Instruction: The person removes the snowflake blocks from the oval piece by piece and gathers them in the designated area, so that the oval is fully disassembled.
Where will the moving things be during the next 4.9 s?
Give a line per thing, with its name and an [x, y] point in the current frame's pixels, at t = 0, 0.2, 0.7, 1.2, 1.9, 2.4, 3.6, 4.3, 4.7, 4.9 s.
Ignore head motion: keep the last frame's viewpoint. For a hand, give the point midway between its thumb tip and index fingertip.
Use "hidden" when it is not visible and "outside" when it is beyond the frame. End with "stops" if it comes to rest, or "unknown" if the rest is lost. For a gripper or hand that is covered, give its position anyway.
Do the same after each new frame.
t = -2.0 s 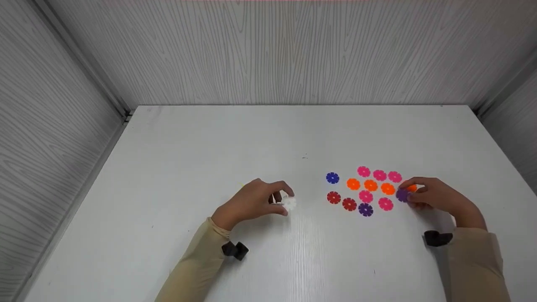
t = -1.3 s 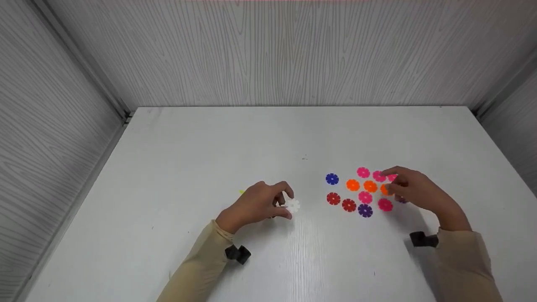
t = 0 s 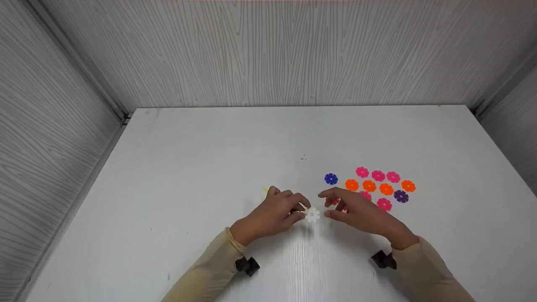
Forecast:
white snowflake block: [312, 215] [314, 217] [316, 216] [317, 214] [352, 191] [359, 182] [386, 188] [383, 210] [382, 217] [381, 219]
white snowflake block: [303, 209] [305, 214] [306, 215] [305, 215] [287, 197] [285, 195] [290, 202] [294, 208] stops
brown snowflake block: hidden hidden hidden [295, 216] [276, 198] [274, 196] [280, 203] [283, 207] stops
left hand: [303, 207] [303, 211] [304, 212] [302, 215] [285, 195] [281, 192] [287, 205] [292, 214] stops
right hand: [318, 203] [313, 208] [308, 215] [310, 212] [341, 197] [354, 185] [382, 183] [375, 204] [374, 210] [373, 211]

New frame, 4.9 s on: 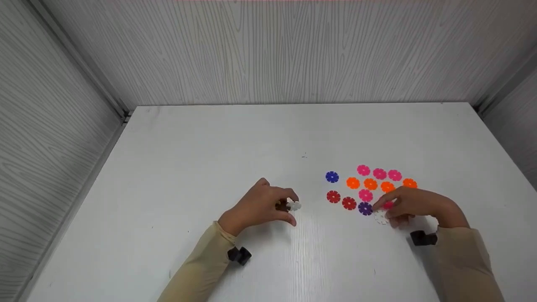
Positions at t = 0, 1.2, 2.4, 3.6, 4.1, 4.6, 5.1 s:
white snowflake block: [294, 206] [308, 217] [315, 217] [377, 175] [361, 178] [357, 193] [345, 208]
brown snowflake block: [284, 206] [296, 216] [304, 219] [270, 186] [277, 192] [279, 197] [282, 198]
yellow snowflake block: hidden hidden [296, 216] [260, 184] [267, 189] [272, 194] [273, 195]
left hand: [292, 210] [300, 221] [307, 219] [278, 188] [278, 193] stops
right hand: [375, 209] [320, 211] [314, 215] [376, 172] [358, 175] [354, 190] [342, 203]

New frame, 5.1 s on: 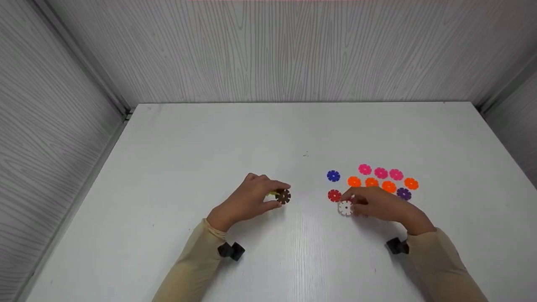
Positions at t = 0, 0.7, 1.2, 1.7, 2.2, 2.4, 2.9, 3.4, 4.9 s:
brown snowflake block: [283, 196] [285, 199] [286, 201] [290, 202] [305, 202] [310, 209] [315, 216] [317, 216] [348, 203]
yellow snowflake block: [274, 194] [275, 198] [276, 199] [281, 201] [293, 202] [299, 207] [303, 214] [305, 214] [284, 204]
yellow snowflake block: hidden [269, 200] [270, 199] [273, 202] [284, 205] [290, 211] [293, 216] [293, 215] [275, 204]
left hand: [281, 193] [282, 198] [282, 199] [286, 201] [297, 200] [300, 205] [305, 212] [305, 211] [284, 201]
right hand: [343, 202] [340, 205] [338, 196] [335, 195] [326, 196] [319, 203] [307, 215] [308, 216] [340, 201]

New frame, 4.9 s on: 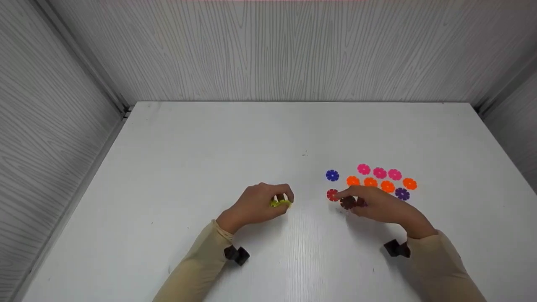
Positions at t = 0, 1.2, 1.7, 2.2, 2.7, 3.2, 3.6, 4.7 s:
brown snowflake block: [348, 202] [359, 216] [355, 216] stops
yellow snowflake block: [284, 203] [286, 206] [288, 209] [290, 209] [294, 213] [299, 216] [308, 218] [315, 212]
yellow snowflake block: [275, 203] [275, 205] [277, 207] [280, 206] [283, 210] [288, 213] [295, 216] [304, 213]
left hand: [284, 200] [282, 201] [285, 205] [288, 205] [292, 208] [294, 211] [300, 213] [303, 212]
right hand: [340, 201] [351, 210] [349, 212] [345, 205] [336, 197] [317, 210] [310, 216] [311, 211]

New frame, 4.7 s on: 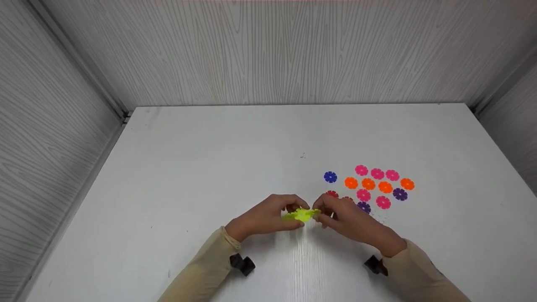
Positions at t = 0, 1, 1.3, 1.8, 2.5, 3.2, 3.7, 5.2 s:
yellow snowflake block: [314, 213] [337, 191] [365, 172] [362, 173] [348, 182] [331, 206] [325, 206] [321, 207]
yellow snowflake block: [303, 215] [285, 202] [266, 185] [274, 187] [279, 190] [283, 194] [284, 194] [308, 211]
yellow snowflake block: [290, 216] [273, 202] [253, 188] [261, 191] [267, 194] [270, 197] [272, 197] [297, 207]
left hand: [302, 214] [278, 196] [266, 183] [275, 185] [280, 188] [283, 192] [285, 193] [301, 206]
right hand: [311, 213] [346, 187] [364, 171] [359, 169] [344, 179] [329, 202] [324, 199] [306, 205]

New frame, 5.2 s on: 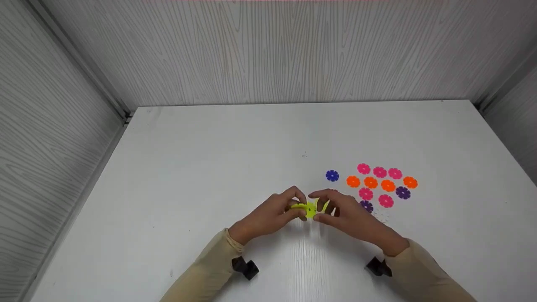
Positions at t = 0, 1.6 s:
yellow snowflake block: [310, 210] [358, 178]
right hand: [308, 204] [346, 182]

